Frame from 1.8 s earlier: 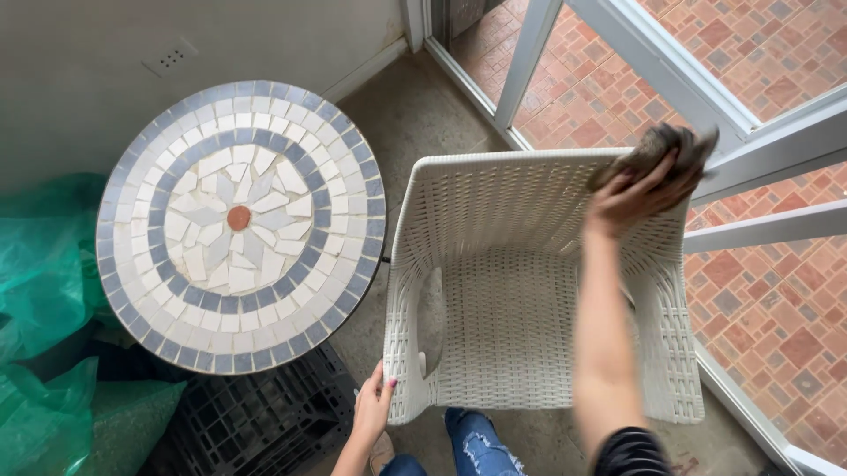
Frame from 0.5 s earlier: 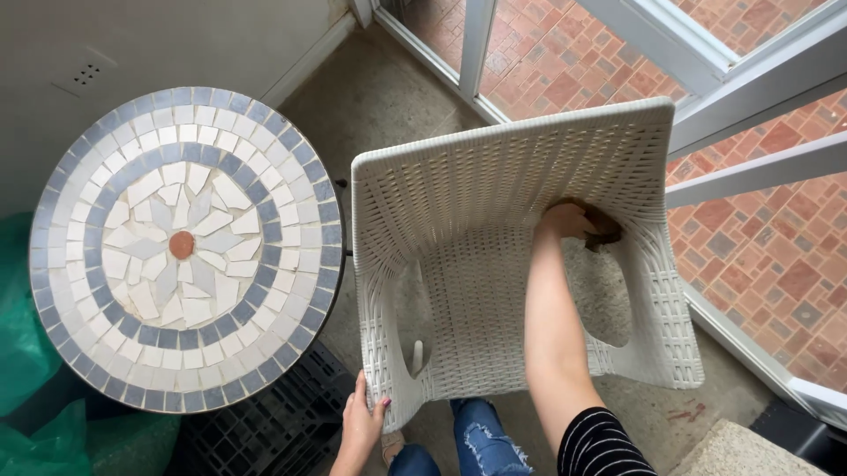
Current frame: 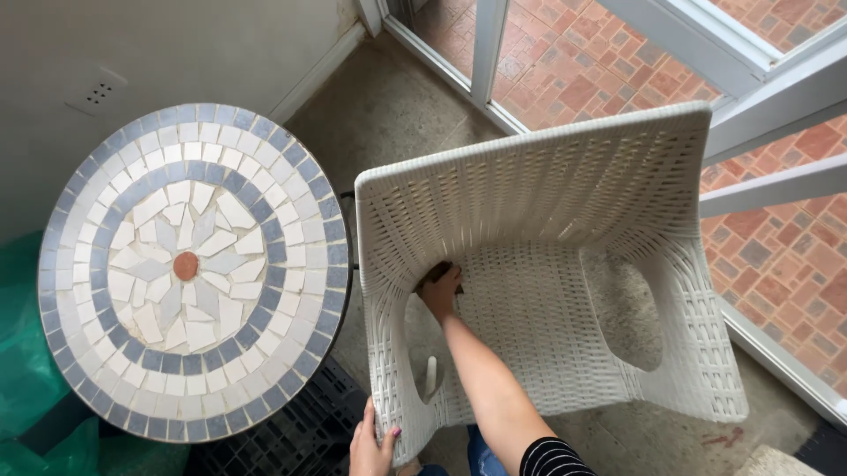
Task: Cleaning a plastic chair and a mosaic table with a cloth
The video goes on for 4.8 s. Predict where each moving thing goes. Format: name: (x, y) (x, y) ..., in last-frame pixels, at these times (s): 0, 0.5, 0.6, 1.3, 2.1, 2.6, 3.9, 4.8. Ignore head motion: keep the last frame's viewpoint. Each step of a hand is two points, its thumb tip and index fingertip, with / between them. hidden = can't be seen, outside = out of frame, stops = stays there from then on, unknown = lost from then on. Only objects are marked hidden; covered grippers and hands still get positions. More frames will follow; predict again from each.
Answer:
gray-brown cleaning cloth: (438, 276) (550, 256) (523, 261) (458, 315) (565, 367) (455, 401) (668, 357) (616, 182)
right hand: (418, 282)/(448, 260) (531, 259)/(555, 250) (496, 270)/(514, 254) (446, 350)/(442, 329) (559, 404)/(545, 383) (434, 438)/(435, 410) (681, 405)/(654, 373) (600, 204)/(592, 205)

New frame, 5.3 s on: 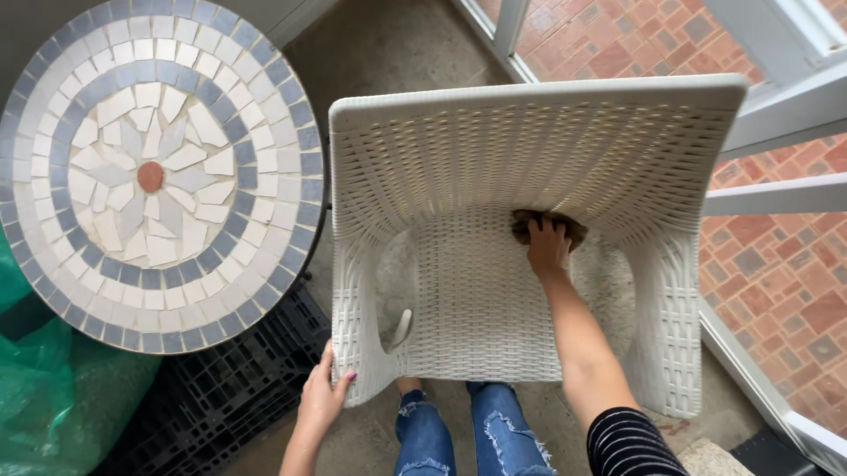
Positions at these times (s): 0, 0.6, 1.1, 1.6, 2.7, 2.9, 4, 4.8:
gray-brown cleaning cloth: (547, 227) (488, 234) (353, 285) (341, 310) (401, 306) (411, 324) (392, 451) (383, 451)
left hand: (350, 373)/(332, 337) (354, 369)/(334, 337) (353, 372)/(335, 337) (320, 345)/(349, 341) (348, 362)/(327, 331) (338, 348)/(335, 321) (367, 464)/(394, 446) (388, 435)/(398, 404)
right hand: (537, 242)/(533, 221) (493, 242)/(488, 230) (341, 324)/(338, 309) (346, 347)/(341, 334) (424, 303)/(415, 297) (439, 320)/(435, 319) (441, 423)/(459, 402) (379, 462)/(383, 428)

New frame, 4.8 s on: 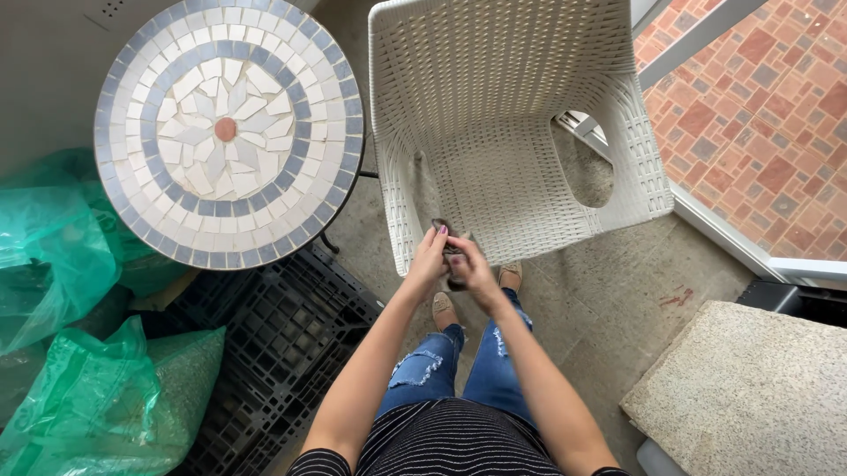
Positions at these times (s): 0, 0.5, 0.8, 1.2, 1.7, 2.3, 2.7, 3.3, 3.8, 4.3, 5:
gray-brown cleaning cloth: (449, 251) (432, 252) (450, 234) (448, 207) (509, 120) (551, 138) (456, 219) (563, 216) (509, 138) (506, 126) (534, 91)
left hand: (451, 228)/(451, 220) (405, 248)/(381, 229) (406, 242)/(379, 224) (409, 238)/(381, 222) (407, 241)/(377, 228) stops
right hand: (448, 259)/(444, 237) (426, 257)/(426, 244) (444, 253)/(438, 238) (442, 227)/(433, 209) (507, 137)/(497, 114) (527, 150)/(531, 130) (459, 242)/(443, 226) (530, 223)/(554, 208) (513, 149)/(510, 141) (514, 136)/(505, 125) (533, 104)/(545, 87)

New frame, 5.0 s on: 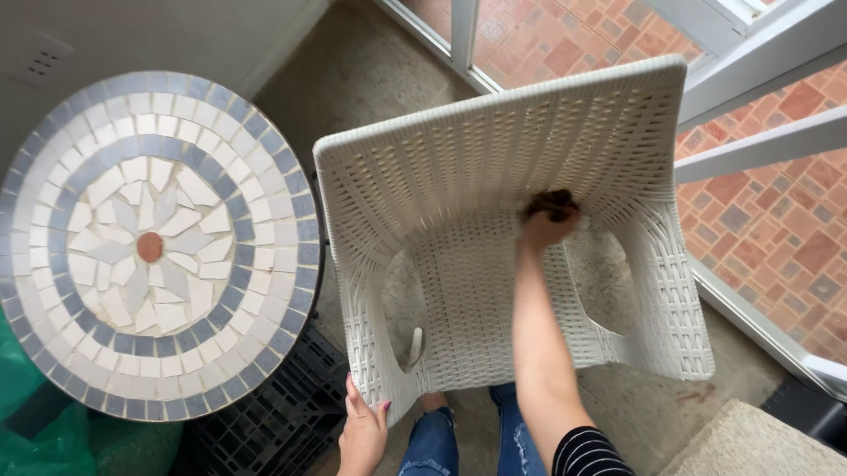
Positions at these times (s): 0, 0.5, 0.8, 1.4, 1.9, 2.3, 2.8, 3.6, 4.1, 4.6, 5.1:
gray-brown cleaning cloth: (551, 206) (599, 184) (425, 190) (605, 89) (332, 171) (293, 410) (201, 403) (160, 108) (33, 378) (45, 333) (130, 350)
left hand: (388, 401)/(347, 376) (386, 399)/(346, 374) (387, 402)/(347, 376) (389, 403)/(348, 376) (386, 408)/(348, 380) (348, 421)/(327, 401) (276, 430)/(262, 418) (185, 405)/(129, 419) (179, 405)/(117, 433) (177, 411)/(112, 430) (162, 414)/(110, 390)
right hand: (549, 220)/(565, 204) (599, 197)/(616, 188) (421, 205)/(426, 188) (559, 124)/(548, 83) (333, 218)/(297, 213) (307, 402)/(279, 392) (211, 400)/(181, 372) (134, 110)/(138, 80) (39, 412)/outside (70, 369)/outside (147, 365)/(93, 370)

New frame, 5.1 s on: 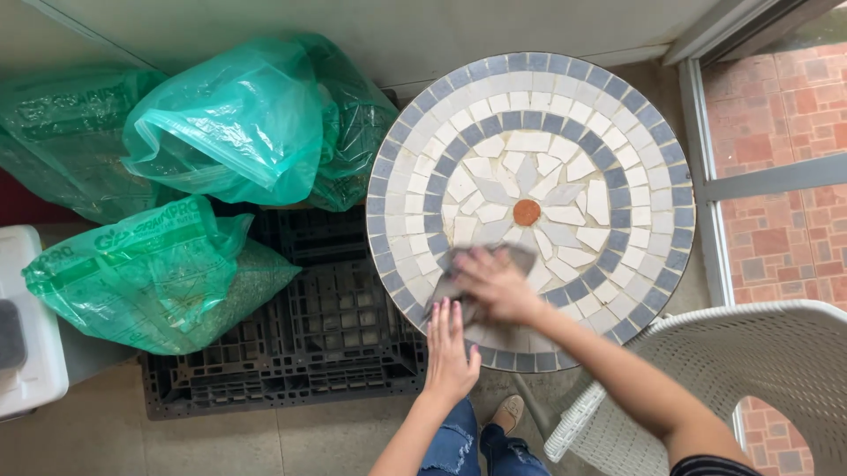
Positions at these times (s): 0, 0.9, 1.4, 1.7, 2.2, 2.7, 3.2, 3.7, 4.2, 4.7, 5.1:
gray-brown cleaning cloth: (482, 282) (555, 364) (610, 444) outside outside outside outside outside outside outside outside
left hand: (473, 347)/(455, 302) (525, 383)/(520, 354) outside/(614, 434) outside outside outside outside outside outside outside outside
right hand: (476, 298)/(450, 276) (535, 377)/(524, 354) (637, 452)/(627, 423) outside outside outside outside outside outside outside outside

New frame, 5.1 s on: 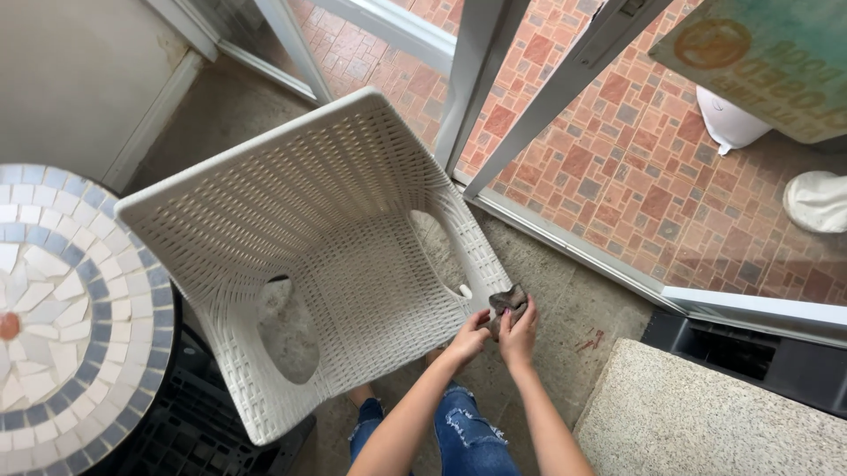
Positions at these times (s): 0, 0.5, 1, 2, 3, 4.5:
gray-brown cleaning cloth: (508, 305) (486, 319) (254, 400) (246, 399) (348, 337) outside
left hand: (490, 332)/(491, 308) (376, 386)/(379, 370) (223, 416)/(222, 409) (227, 425)/(234, 412) (287, 424)/(275, 397) outside
right hand: (508, 310)/(529, 292) (483, 323)/(503, 321) (255, 415)/(252, 386) (236, 450)/(235, 423) (337, 342)/(331, 329) outside

